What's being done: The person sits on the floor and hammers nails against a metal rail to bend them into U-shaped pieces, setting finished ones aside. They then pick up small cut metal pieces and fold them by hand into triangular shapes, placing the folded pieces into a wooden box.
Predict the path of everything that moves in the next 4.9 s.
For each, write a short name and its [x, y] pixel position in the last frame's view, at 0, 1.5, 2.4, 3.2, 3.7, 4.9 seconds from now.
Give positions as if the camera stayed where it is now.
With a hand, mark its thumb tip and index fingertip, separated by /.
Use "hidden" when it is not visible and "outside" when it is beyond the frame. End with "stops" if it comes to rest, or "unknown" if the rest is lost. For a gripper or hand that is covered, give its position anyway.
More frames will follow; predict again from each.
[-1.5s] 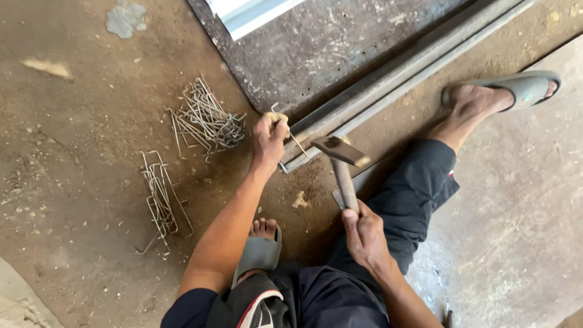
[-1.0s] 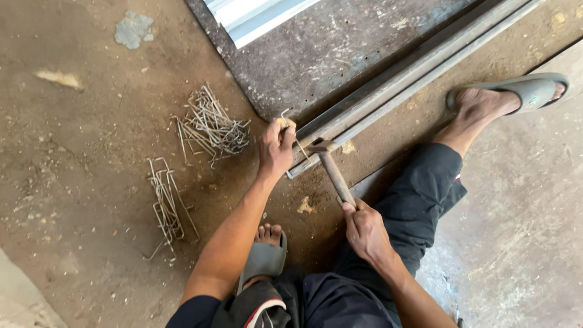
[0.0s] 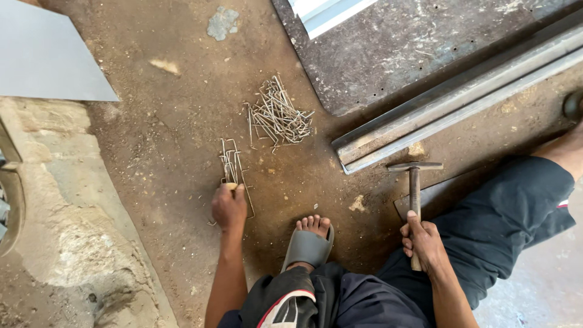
wooden-handled hammer: [414, 193] [416, 191] [426, 187] [405, 172] [427, 182] [418, 186]
bent metal nail: hidden [370, 135] [374, 135] [370, 132] [322, 124] hidden
left hand: [241, 182]/[234, 184] [372, 124]/[371, 122] [378, 126]/[375, 126] [371, 123]/[368, 125] [321, 115]/[322, 109] [233, 183]/[227, 187]
right hand: [411, 211]/[406, 234] [418, 224]/[416, 230] [427, 218]/[425, 231] [417, 207]/[420, 220] [429, 213]/[418, 236] [418, 206]/[412, 229]

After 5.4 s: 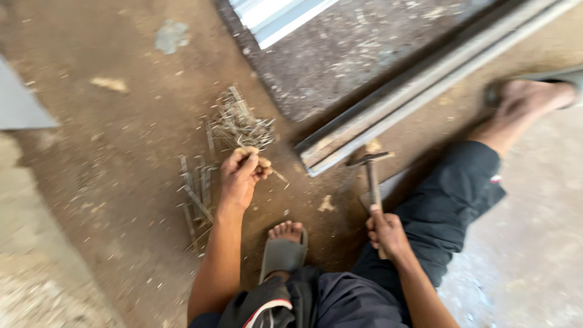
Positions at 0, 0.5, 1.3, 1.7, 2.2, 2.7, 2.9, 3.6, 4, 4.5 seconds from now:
wooden-handled hammer: [373, 185] [371, 199] [379, 184] [354, 177] [354, 173] [373, 188] [372, 188] [371, 185] [372, 184] [376, 189]
bent metal nail: [264, 164] [320, 143] [323, 139] [318, 135] [318, 135] hidden hidden hidden hidden hidden
bent metal nail: hidden hidden hidden hidden hidden hidden hidden [192, 201] [286, 149] [321, 141]
left hand: [254, 156]/[256, 154] [318, 135]/[320, 134] [319, 129]/[320, 129] [314, 126]/[316, 130] [316, 129]/[316, 130] [203, 144]/[191, 138] [203, 204]/[196, 200] [191, 191]/[190, 189] [279, 138]/[284, 141] [320, 133]/[321, 135]
right hand: [373, 204]/[370, 227] [374, 228]/[372, 228] [377, 212]/[377, 231] [364, 206]/[368, 215] [365, 204]/[369, 218] [370, 210]/[371, 231] [367, 212]/[370, 230] [363, 212]/[369, 231] [365, 208]/[370, 229] [377, 223]/[376, 231]

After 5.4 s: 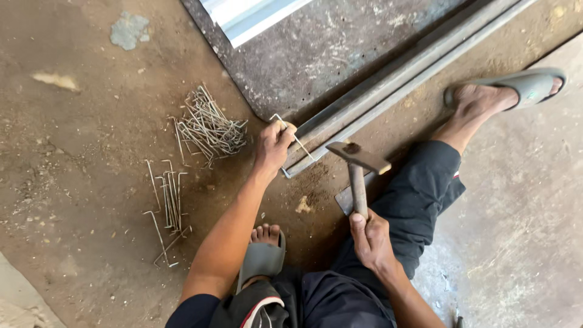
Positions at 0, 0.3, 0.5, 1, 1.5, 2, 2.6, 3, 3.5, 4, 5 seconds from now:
wooden-handled hammer: [357, 184] [329, 175] [327, 178] [326, 177] [342, 188] [341, 189] [339, 191] [339, 197] [348, 191] [516, 313] [326, 173]
bent metal nail: hidden hidden hidden hidden hidden hidden [166, 230] [262, 156] [294, 144] [294, 143] [292, 139]
left hand: [293, 128]/[294, 131] [291, 127]/[291, 131] [291, 127]/[290, 130] [291, 129]/[291, 132] [175, 142]/[162, 135] [172, 243]/[168, 236] [174, 232]/[174, 226] [262, 148]/[264, 148] [294, 141]/[295, 140] [295, 140]/[296, 141] [290, 136]/[290, 136]
right hand: [355, 216]/[354, 229] [338, 208]/[342, 220] [338, 209]/[346, 222] [338, 203]/[345, 217] [346, 210]/[343, 232] [337, 211]/[341, 228] [334, 213]/[339, 231] [338, 221]/[342, 243] [350, 225]/[349, 236] [433, 289]/[402, 263] [338, 206]/[340, 217]

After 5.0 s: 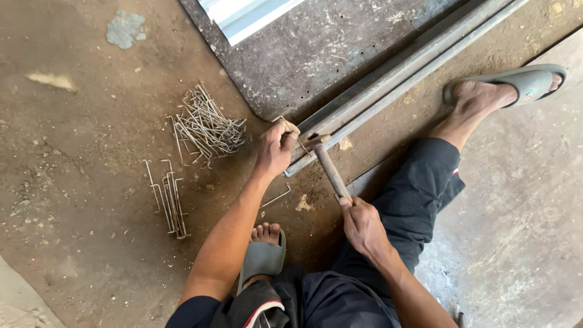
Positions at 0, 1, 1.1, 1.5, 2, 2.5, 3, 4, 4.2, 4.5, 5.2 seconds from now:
wooden-handled hammer: [331, 170] [345, 184] [345, 183] [344, 183] [345, 183] [343, 184] [517, 326] [330, 171] [328, 174] [331, 169] [349, 176]
bent metal nail: [275, 198] [274, 198] [273, 197] [275, 197] [268, 177] [295, 141] [294, 139] [292, 136] [293, 135] [292, 135] hidden
left hand: [294, 133]/[294, 133] [272, 203]/[267, 199] [270, 201]/[265, 198] [271, 205]/[267, 197] [263, 168]/[261, 157] [295, 134]/[295, 132] [295, 134]/[295, 133] [291, 128]/[289, 129] [293, 130]/[291, 129] [294, 133]/[293, 132] [157, 182]/[146, 179]
right hand: [343, 204]/[346, 214] [346, 207]/[344, 229] [346, 206]/[344, 228] [345, 206]/[342, 228] [345, 205]/[343, 227] [350, 223]/[350, 226] [420, 276]/[411, 277] [340, 205]/[347, 220] [340, 204]/[346, 216] [344, 200]/[352, 216] [351, 199]/[345, 218]

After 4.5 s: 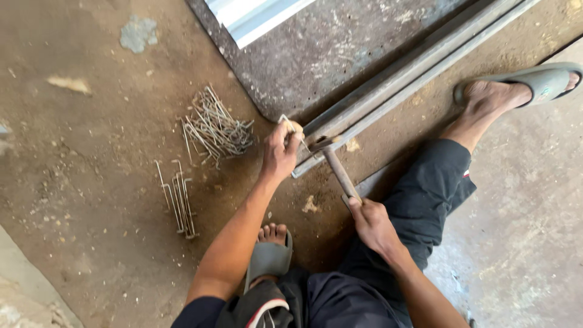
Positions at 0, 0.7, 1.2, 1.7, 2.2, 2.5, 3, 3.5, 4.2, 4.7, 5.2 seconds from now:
wooden-handled hammer: [338, 170] [356, 178] [355, 178] [355, 177] [361, 194] [337, 188] [338, 184] [337, 174] [358, 176] [348, 183] [348, 182]
bent metal nail: hidden hidden [168, 203] [170, 191] [295, 142] [297, 141] [298, 138] [296, 136] [283, 135] hidden hidden
left hand: [300, 134]/[299, 134] [166, 182]/[155, 179] [178, 194]/[169, 198] [178, 191]/[166, 182] [291, 134]/[295, 132] [294, 133]/[297, 132] [296, 131]/[298, 133] [290, 124]/[294, 129] [279, 128]/[282, 127] [185, 174]/[164, 167] [174, 204]/[168, 206]
right hand: [350, 201]/[359, 218] [358, 200]/[352, 220] [357, 201]/[351, 220] [354, 199]/[350, 219] [355, 219]/[355, 235] [341, 213]/[346, 221] [348, 212]/[351, 219] [347, 207]/[350, 216] [361, 208]/[355, 225] [352, 199]/[350, 222] [351, 198]/[349, 221]

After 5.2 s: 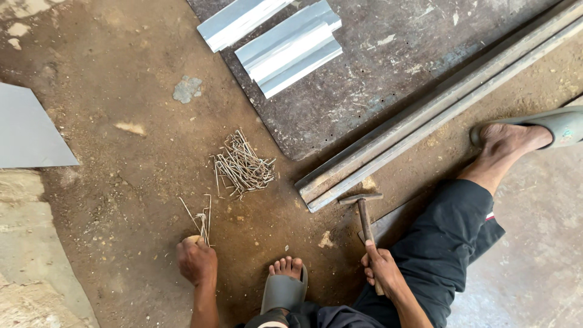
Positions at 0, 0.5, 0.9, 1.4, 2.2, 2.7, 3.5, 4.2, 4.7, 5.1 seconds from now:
wooden-handled hammer: [365, 221] [366, 222] [368, 222] [430, 242] [354, 214] [352, 210] [367, 223] [365, 222] [367, 223] [368, 228]
bent metal nail: [200, 235] [273, 196] [320, 182] [319, 181] [314, 175] [316, 173] hidden hidden hidden hidden
bent metal nail: hidden hidden hidden hidden hidden hidden hidden [191, 237] [290, 184] [319, 181]
left hand: [200, 236]/[196, 236] [263, 186]/[269, 188] [316, 170]/[319, 171] [314, 167]/[316, 173] [309, 163]/[312, 169] [311, 164]/[311, 165] [197, 179]/[190, 179] [197, 224]/[194, 226] [281, 173]/[285, 175] [320, 170]/[322, 172]
right hand: [369, 238]/[367, 263] [367, 243]/[368, 266] [372, 260]/[376, 267] [404, 275]/[396, 281] [360, 245]/[367, 261] [362, 243]/[370, 256] [369, 246]/[368, 268] [367, 245]/[367, 268] [368, 255]/[370, 275] [374, 260]/[375, 270]

